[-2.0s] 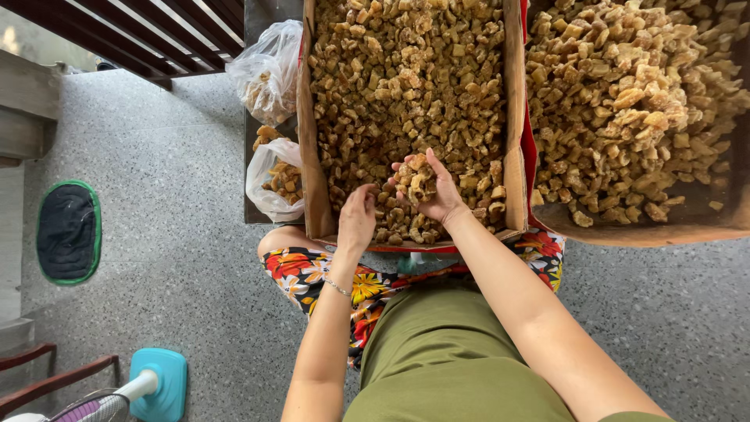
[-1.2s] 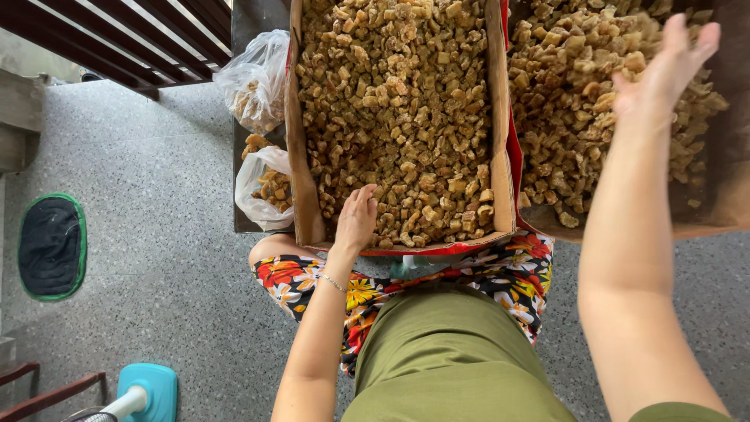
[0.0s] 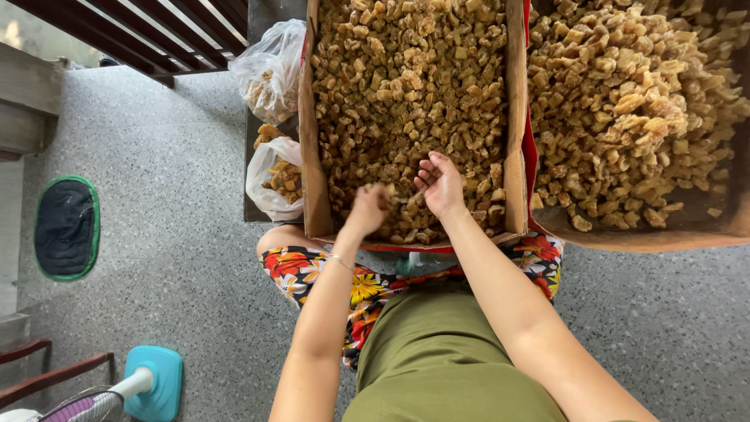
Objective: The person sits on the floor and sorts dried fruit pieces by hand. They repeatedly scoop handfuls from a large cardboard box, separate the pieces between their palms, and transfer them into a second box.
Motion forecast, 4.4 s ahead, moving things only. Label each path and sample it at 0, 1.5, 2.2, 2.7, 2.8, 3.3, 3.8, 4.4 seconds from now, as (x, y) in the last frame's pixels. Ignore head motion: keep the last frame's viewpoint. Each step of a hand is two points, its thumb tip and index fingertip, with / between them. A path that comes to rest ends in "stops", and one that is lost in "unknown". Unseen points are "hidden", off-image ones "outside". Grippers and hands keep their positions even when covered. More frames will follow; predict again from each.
handful of dried fruit pieces: (387, 195) (418, 178) (424, 176) (436, 177) (436, 174) (422, 177) (416, 184) (425, 179)
left hand: (390, 213)/(388, 193) (414, 186)/(411, 172) (390, 162)/(388, 146) (412, 209)/(419, 196) (402, 214)/(406, 205) (389, 208)/(390, 205) (398, 169)/(403, 156) (355, 171)/(349, 151)
right hand: (435, 156)/(432, 153) (436, 148)/(398, 150) (447, 150)/(421, 148) (460, 152)/(437, 146) (459, 151)/(436, 145) (452, 147)/(420, 141) (439, 149)/(407, 152) (435, 156)/(427, 152)

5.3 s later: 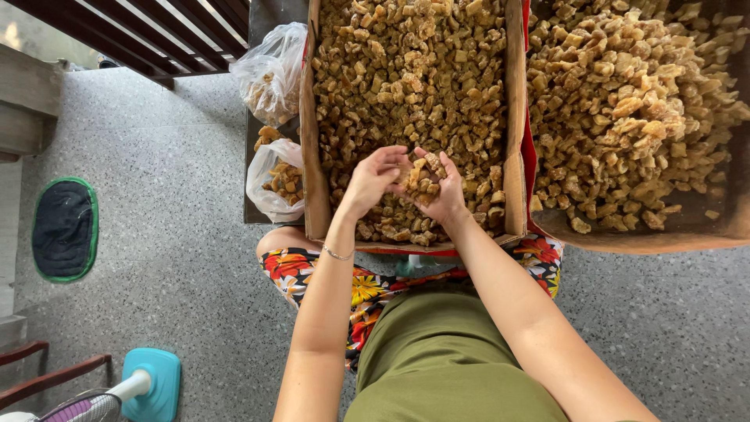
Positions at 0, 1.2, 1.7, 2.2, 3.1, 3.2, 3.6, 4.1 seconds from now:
handful of dried fruit pieces: (425, 178) (429, 176) (424, 177) (423, 175) (425, 176) (425, 175) (474, 144) (640, 82)
left hand: (397, 170)/(404, 148) (375, 183)/(376, 168) (410, 172)/(418, 152) (401, 170)/(407, 155) (400, 175)/(402, 165) (383, 176)/(385, 166) (382, 182)/(384, 169) (384, 182)/(381, 168)
right hand: (444, 152)/(415, 150) (449, 152)/(432, 149) (442, 152)/(413, 151) (443, 153)/(421, 149) (446, 152)/(424, 149) (445, 151)/(426, 149) (505, 119)/(481, 118) (670, 34)/(712, 28)

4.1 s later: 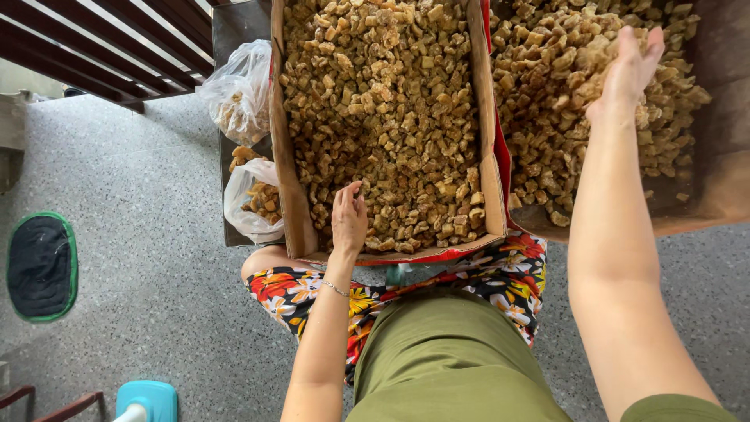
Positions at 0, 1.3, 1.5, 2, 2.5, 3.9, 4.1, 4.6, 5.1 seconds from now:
handful of dried fruit pieces: hidden hidden (377, 180) (391, 193) (377, 204) (369, 195) (371, 194) (395, 191) (386, 197)
left hand: (361, 196)/(358, 183) (389, 175)/(382, 154) (393, 192)/(384, 168) (385, 199)/(374, 166) (354, 191)/(371, 181) (368, 195)/(360, 185) (369, 195)/(359, 183) (390, 189)/(380, 165) (338, 185)/(367, 181)
right hand: (620, 31)/(658, 22) (421, 155)/(422, 144) (418, 149)/(418, 144) (408, 158)/(381, 162) (387, 175)/(372, 188) (382, 185)/(377, 184) (388, 179)/(380, 178) (424, 158)/(382, 162) (411, 162)/(389, 168)

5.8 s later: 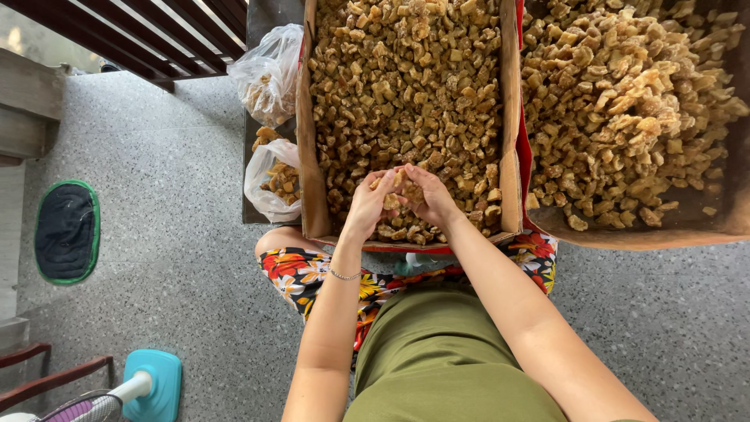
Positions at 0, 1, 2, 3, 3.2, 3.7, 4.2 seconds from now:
handful of dried fruit pieces: (398, 191) (412, 185) (417, 184) (403, 190) (403, 192) (417, 178) (415, 175)
left hand: (388, 171)/(393, 174) (411, 177)/(406, 161) (401, 170)/(406, 157) (393, 171)/(388, 169) (391, 173)/(390, 170) (391, 178)/(390, 163) (387, 185)/(395, 153)
right hand: (410, 165)/(399, 169) (436, 152)/(403, 158) (434, 152)/(407, 160) (401, 177)/(396, 174) (405, 174)/(397, 174) (433, 157)/(411, 153) (444, 152)/(411, 153)

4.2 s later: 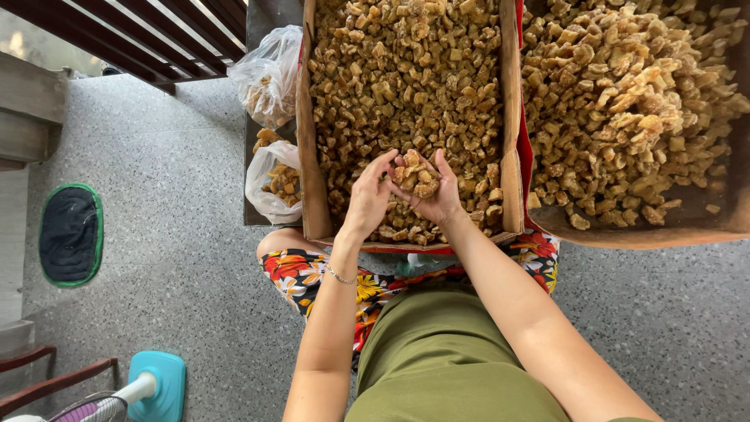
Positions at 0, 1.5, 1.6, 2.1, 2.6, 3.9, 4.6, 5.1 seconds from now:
handful of dried fruit pieces: hidden hidden hidden (384, 182) (420, 178) (411, 186) (424, 176) (430, 174)
left hand: (386, 185)/(394, 152) (432, 202)/(423, 170) (414, 210)/(403, 186) (396, 189)/(392, 171) (407, 165)/(415, 141) (392, 156)/(393, 138) (370, 159)/(366, 151) (376, 199)/(383, 190)
right hand: (443, 151)/(410, 152) (469, 133)/(466, 139) (464, 138)/(462, 144) (439, 152)/(418, 153) (439, 147)/(408, 155) (438, 151)/(399, 154) (438, 149)/(421, 147) (448, 150)/(433, 145)

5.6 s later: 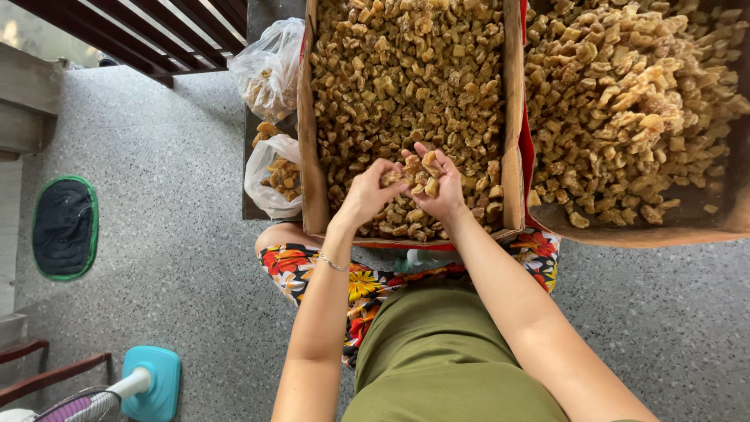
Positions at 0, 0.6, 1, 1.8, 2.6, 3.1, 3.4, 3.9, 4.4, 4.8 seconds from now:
handful of dried fruit pieces: (418, 175) (421, 174) (428, 173) (426, 178) (424, 177) (444, 163) (589, 80) hidden hidden hidden
left hand: (405, 185)/(395, 176) (383, 154)/(385, 140) (381, 200)/(373, 179) (413, 178)/(425, 150) (400, 168)/(403, 153) (381, 198)/(378, 179) (381, 200)/(378, 181) (432, 190)/(429, 157) (449, 191)/(442, 157) (385, 204)/(383, 182)
right hand: (438, 152)/(417, 144) (438, 150)/(416, 145) (443, 150)/(425, 146) (440, 152)/(415, 145) (441, 154)/(417, 147) (468, 135)/(446, 140) (643, 54)/(597, 59) (611, 62)/(639, 57) (478, 147)/(488, 136) (466, 147)/(469, 140)

